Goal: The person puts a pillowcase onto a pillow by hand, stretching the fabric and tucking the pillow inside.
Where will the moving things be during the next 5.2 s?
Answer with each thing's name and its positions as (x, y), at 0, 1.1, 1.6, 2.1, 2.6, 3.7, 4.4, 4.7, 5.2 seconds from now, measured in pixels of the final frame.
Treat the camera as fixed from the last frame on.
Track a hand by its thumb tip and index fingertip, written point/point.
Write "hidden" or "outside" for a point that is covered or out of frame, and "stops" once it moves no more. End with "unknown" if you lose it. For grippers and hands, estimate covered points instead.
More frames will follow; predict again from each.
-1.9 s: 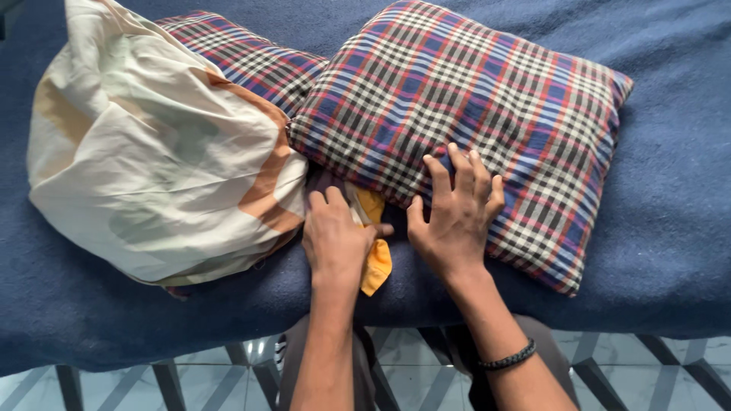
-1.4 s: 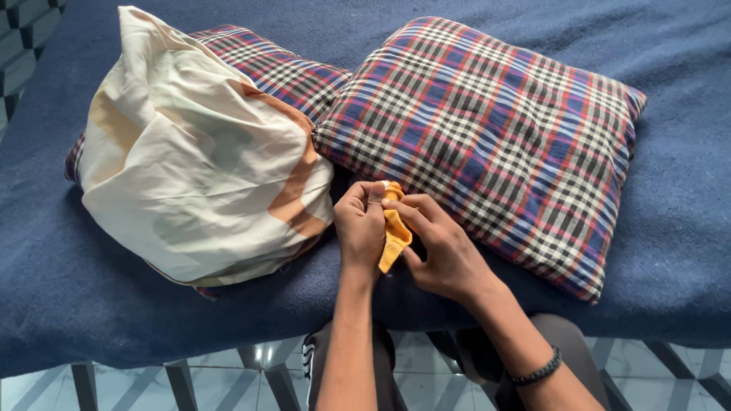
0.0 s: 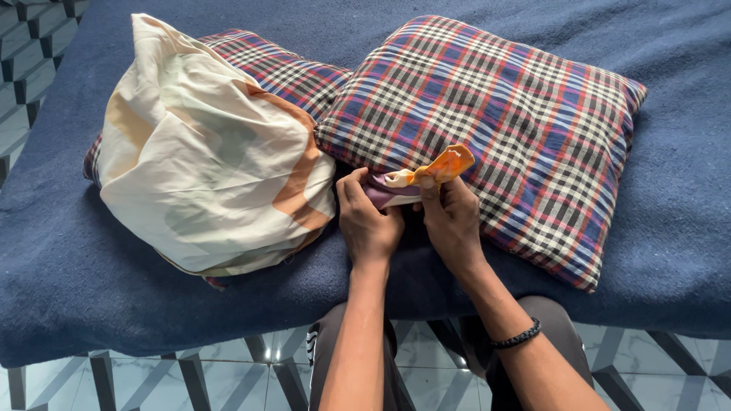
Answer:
purple, yellow and white pillowcase: (409, 185) (407, 200) (426, 165) (444, 164) (385, 138) (378, 143) (381, 221) (364, 207) (371, 206)
left hand: (392, 192)/(362, 170) (367, 208)/(373, 200) (407, 204)/(384, 164) (424, 211)/(422, 193) (403, 163)/(398, 148) (265, 23)/(266, 38) (333, 106)/(302, 64) (319, 152)/(283, 101) (334, 184)/(348, 171)
right hand: (425, 176)/(417, 180) (387, 226)/(397, 190) (417, 173)/(419, 199) (453, 166)/(431, 185) (423, 121)/(390, 131) outside (392, 164)/(471, 89) (385, 248)/(445, 184) (423, 217)/(427, 211)

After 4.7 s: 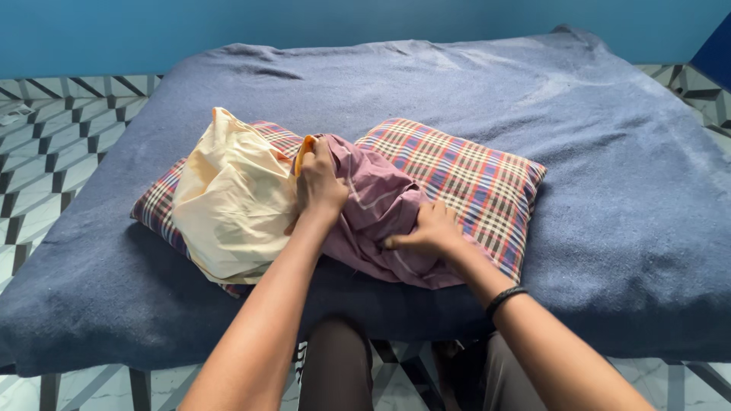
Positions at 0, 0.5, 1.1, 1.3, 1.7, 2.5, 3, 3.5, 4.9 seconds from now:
purple, yellow and white pillowcase: (375, 211) (379, 211) (380, 185) (376, 202) (404, 199) (402, 202) (387, 189) (383, 147) (390, 160)
left hand: (345, 176)/(323, 144) (354, 198)/(363, 190) (313, 113)/(320, 117) (306, 123)/(314, 117) (336, 162)/(306, 144) (428, 237)/(412, 155) (387, 221)/(383, 212) (338, 102)/(333, 75) (341, 181)/(346, 96)
right hand: (388, 244)/(427, 203) (413, 224)/(416, 221) (462, 157)/(463, 154) (445, 221)/(446, 170) (523, 159)/(523, 155) (483, 129)/(469, 149) (449, 125)/(447, 127) (490, 75)/(522, 62) (500, 109)/(507, 60)

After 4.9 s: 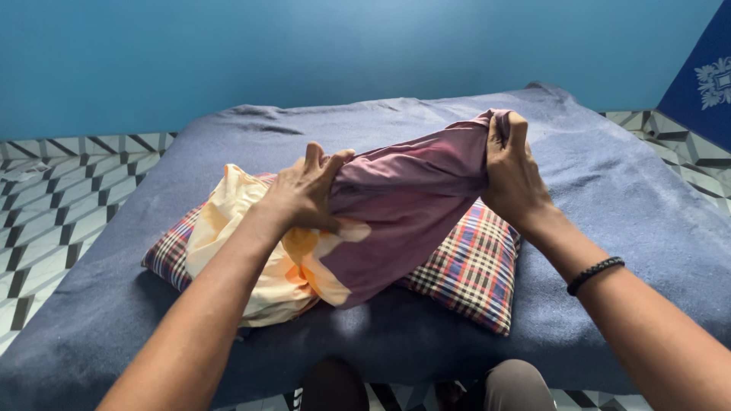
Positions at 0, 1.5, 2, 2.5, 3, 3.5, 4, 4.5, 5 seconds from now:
purple, yellow and white pillowcase: (388, 211) (416, 60) (407, 193) (404, 198) (392, 190) (386, 194) (386, 195) (379, 197) (385, 191)
plaid pillow: (451, 257) (451, 257) (451, 257) (451, 257) (451, 257) (451, 257) (451, 257) (451, 257) (463, 237)
left hand: (341, 231)/(348, 152) outside (331, 212)/(328, 210) (364, 242)/(362, 225) (422, 223)/(411, 207) (416, 219)/(414, 215) (422, 203)/(419, 209) (418, 204)/(415, 205) (406, 200)/(409, 190)
right hand: (490, 165)/(495, 123) outside (509, 204)/(496, 198) (474, 223)/(467, 222) (460, 211)/(452, 209) (448, 227)/(445, 211) (461, 212)/(467, 191) (452, 199)/(438, 194) (464, 173)/(478, 175)

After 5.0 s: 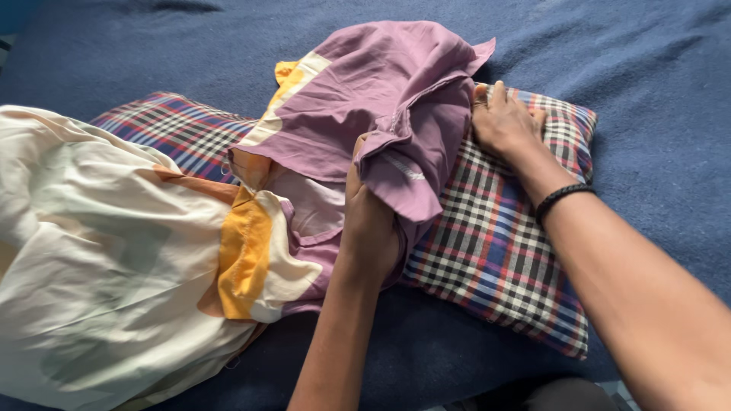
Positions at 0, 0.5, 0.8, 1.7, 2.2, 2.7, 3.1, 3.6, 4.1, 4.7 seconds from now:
purple, yellow and white pillowcase: (343, 154) (374, 130) (431, 102) (513, 38) (442, 40) outside (299, 113) (300, 163) (295, 169) (305, 162)
plaid pillow: (485, 205) (523, 211) (624, 223) (637, 253) (637, 253) (637, 253) (637, 253) (637, 253) (637, 253) (586, 223)
left hand: (385, 168)/(390, 146) (348, 154)/(364, 163) (360, 107)/(352, 80) (491, 142)/(417, 42) (250, 21)/(289, 36) outside (102, 157)/(120, 141) (178, 276)/(157, 251) (360, 220)/(333, 208) (389, 221)/(374, 189)
right hand: (479, 88)/(499, 87) (557, 65)/(571, 73) (689, 58)/(710, 60) outside outside outside (466, 77)/(461, 84) (448, 197)/(450, 201) (502, 131)/(504, 133) (511, 122)/(593, 89)

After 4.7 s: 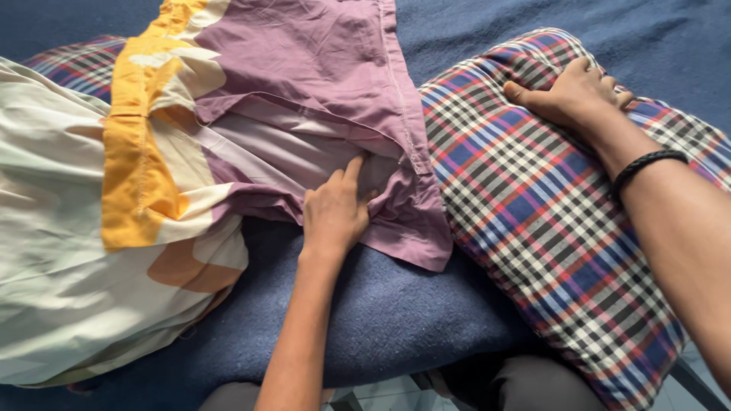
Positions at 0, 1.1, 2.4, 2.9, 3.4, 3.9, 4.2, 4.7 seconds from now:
purple, yellow and white pillowcase: (280, 126) (266, 112) (245, 77) (237, 74) (255, 77) (238, 81) (248, 84) (268, 88)
plaid pillow: (577, 200) (652, 285) (567, 313) (513, 254) (501, 234) (485, 237) (487, 245) (488, 225)
left hand: (372, 194)/(356, 158) (368, 148)/(346, 143) (318, 80)/(317, 81) (294, 109)/(268, 108) (274, 114)/(261, 137) (267, 115)/(255, 124) (293, 143)/(295, 115) (261, 140)/(263, 130)
right hand: (504, 92)/(590, 60) (684, 116)/(672, 92) (325, 204)/(349, 127) (314, 175)/(345, 143) (333, 148)/(348, 124) (298, 171)/(295, 137) (338, 122)/(344, 96) (438, 47)/(443, 47)

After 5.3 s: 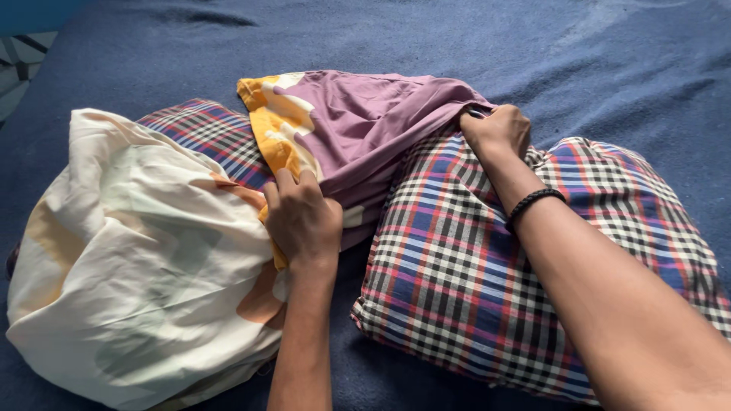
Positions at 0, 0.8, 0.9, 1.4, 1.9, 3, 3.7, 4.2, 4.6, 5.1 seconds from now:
purple, yellow and white pillowcase: (348, 137) (336, 143) (329, 142) (328, 115) (331, 116) (325, 112) (331, 113) (333, 132) (332, 129) (339, 130)
plaid pillow: (537, 268) (528, 261) (524, 259) (493, 235) (494, 238) (490, 216) (490, 185) (473, 213) (463, 203) (463, 203)
left hand: (315, 198)/(311, 194) (297, 208)/(305, 187) (296, 207)/(300, 188) (309, 202)/(305, 184) (300, 200)/(295, 196) (349, 161)/(335, 133) (381, 115)/(376, 116) (409, 136)/(413, 129) (432, 134)/(410, 125) (437, 128)/(425, 124)
right hand: (467, 120)/(482, 129) (366, 298)/(388, 256) (358, 272)/(382, 237) (324, 169)/(362, 165) (338, 201)/(342, 168) (344, 168)/(352, 150) (382, 132)/(386, 135) (410, 137)/(404, 126) (445, 103)/(454, 90) (471, 93)/(473, 93)

